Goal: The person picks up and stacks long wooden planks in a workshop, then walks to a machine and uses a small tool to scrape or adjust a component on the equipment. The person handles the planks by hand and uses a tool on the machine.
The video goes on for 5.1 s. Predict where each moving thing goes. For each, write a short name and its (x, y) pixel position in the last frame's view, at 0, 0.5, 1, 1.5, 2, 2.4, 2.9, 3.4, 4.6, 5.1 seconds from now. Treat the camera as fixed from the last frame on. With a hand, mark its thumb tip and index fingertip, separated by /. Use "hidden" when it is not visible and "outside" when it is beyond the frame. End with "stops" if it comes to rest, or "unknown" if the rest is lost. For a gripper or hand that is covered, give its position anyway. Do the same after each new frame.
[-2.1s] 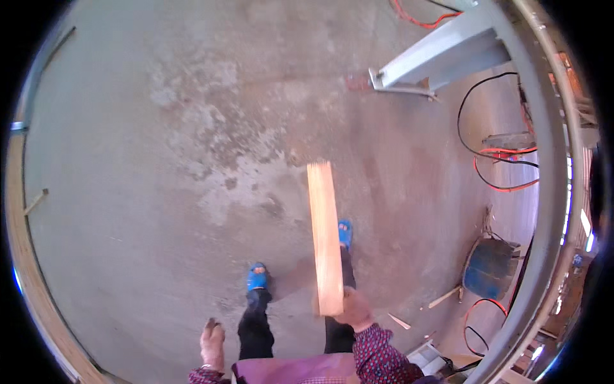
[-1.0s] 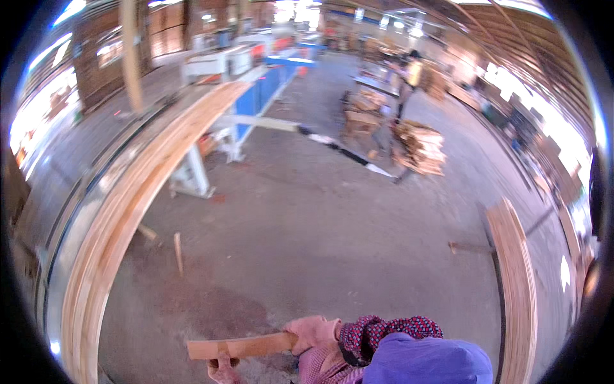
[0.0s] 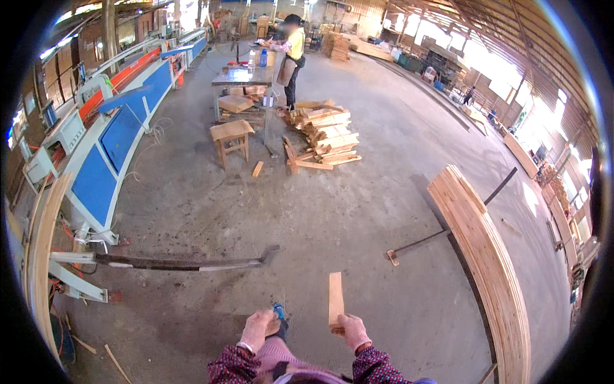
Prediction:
short finger-jointed wood piece: (336, 301) (311, 224) (295, 166) (285, 145) (266, 149) (266, 149) (266, 149) (266, 149) hidden hidden
dark metal hammer: (271, 151) (271, 151) (271, 151) (271, 151) (271, 151) (273, 155) (264, 141) (252, 121) hidden hidden
left hand: (269, 313)/(274, 314) (278, 270)/(272, 272) (264, 307)/(267, 308) (239, 233)/(232, 242) (248, 201)/(251, 206) (258, 209)/(261, 215) (255, 204)/(260, 209) (259, 191)/(262, 196) (249, 189)/(246, 194) (239, 225)/(240, 227)
right hand: (340, 317)/(335, 319) (318, 238)/(316, 244) (297, 175)/(296, 180) (291, 158)/(291, 161) (274, 164)/(274, 166) (275, 164)/(278, 163) (267, 151)/(267, 150) (257, 125)/(257, 124) (264, 163)/(261, 165) (202, 175)/(202, 178)

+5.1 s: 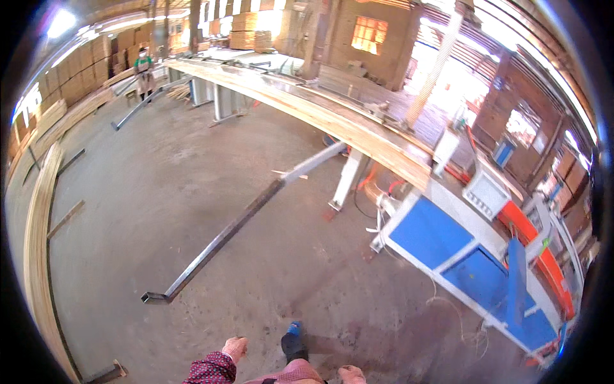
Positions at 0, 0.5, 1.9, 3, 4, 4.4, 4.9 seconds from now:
bundle of long wooden planks: (307, 108) (307, 108) (289, 110) (321, 146) (310, 125) (303, 117) (299, 108)
left hand: (246, 346)/(244, 346) (272, 268)/(269, 268) (355, 181)/(356, 174) (358, 175)/(359, 170) (359, 173)/(365, 155) (362, 173)/(362, 163) (366, 171)/(371, 151)
right hand: (341, 368)/(342, 368) (344, 271)/(350, 270) (380, 195)/(382, 195) (391, 172)/(398, 168) (387, 179)/(388, 181) (386, 160)/(390, 157) (378, 175)/(377, 180)

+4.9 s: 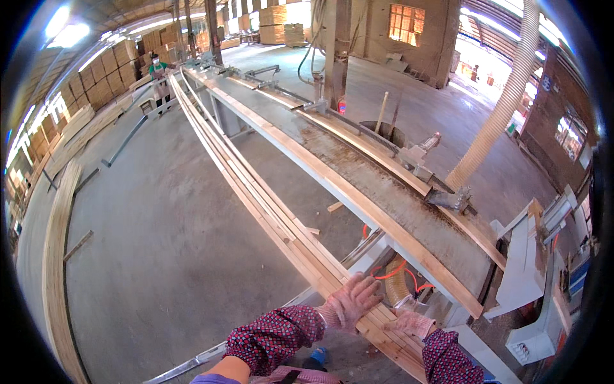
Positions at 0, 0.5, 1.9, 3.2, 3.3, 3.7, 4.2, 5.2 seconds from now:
bundle of long wooden planks: (254, 197) (253, 206) (120, 323) (83, 367) (82, 366) hidden (88, 379) hidden
left hand: (362, 328)/(382, 291) (375, 352)/(361, 336) unknown
right hand: (385, 327)/(386, 319) (381, 317)/(374, 322) outside unknown

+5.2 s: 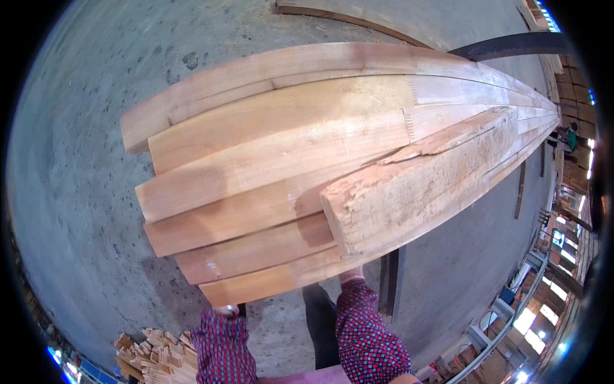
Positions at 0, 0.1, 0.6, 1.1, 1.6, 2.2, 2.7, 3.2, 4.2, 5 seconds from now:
left hand: (203, 258)/(219, 246) (210, 259)/(225, 247) (181, 263)/(194, 250) (238, 233)/(256, 221) (302, 294)/(314, 297) (311, 314)/(299, 322) (356, 321)/(357, 309) (395, 329)/(397, 322) (404, 331)/(405, 325) (372, 383)/(374, 381)
right hand: (329, 252)/(337, 240) (323, 253)/(332, 242) (318, 248)/(330, 238) (340, 230)/(333, 228) (380, 335)/(363, 336) (301, 375)/(293, 376) (316, 372)/(309, 369) (304, 371)/(296, 370) (315, 383)/(304, 372) outside

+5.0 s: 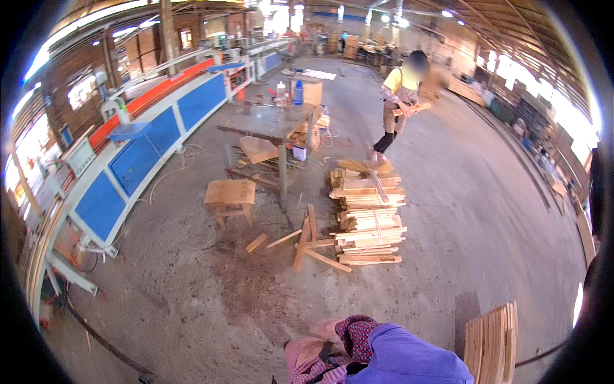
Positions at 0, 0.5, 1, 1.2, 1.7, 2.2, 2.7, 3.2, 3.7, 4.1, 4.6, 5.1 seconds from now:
left hand: (253, 380)/(255, 383) (207, 363)/(209, 367) (184, 354)/(186, 357) (175, 356)/(175, 359) (150, 340)/(153, 343) (151, 322)/(152, 327) (115, 315)/(116, 316) (85, 281)/(88, 282) (64, 253)/(67, 249) (58, 246)/(61, 242) (57, 244)/(61, 244) (58, 246)/(64, 247)
right hand: (312, 336)/(317, 336) (251, 321)/(251, 319) (194, 291)/(204, 294) (198, 293)/(203, 293) (153, 278)/(159, 278) (111, 262)/(118, 262) (66, 234)/(67, 235) (68, 232)/(65, 228) (66, 233)/(62, 231) (66, 237)/(65, 240) (62, 237)/(61, 238) (62, 235)/(60, 233)

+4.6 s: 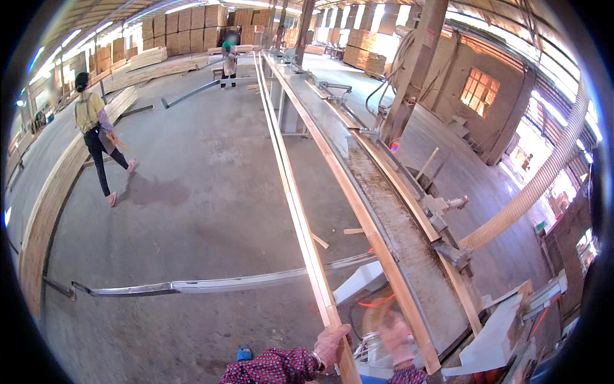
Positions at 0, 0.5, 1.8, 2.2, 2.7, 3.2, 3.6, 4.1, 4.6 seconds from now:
pair of long wooden planks: (296, 206) (292, 199) (291, 188) (286, 189) (286, 188) (288, 187) (286, 186) (288, 189) (291, 192)
single long wooden plank: (353, 202) (342, 193) (330, 188) (328, 189) (328, 188) (329, 187) (329, 187) (330, 191) (333, 194)
right hand: (371, 335)/(382, 323) (395, 322)/(405, 314) (377, 326)/(393, 324) (381, 323)/(393, 323) stops

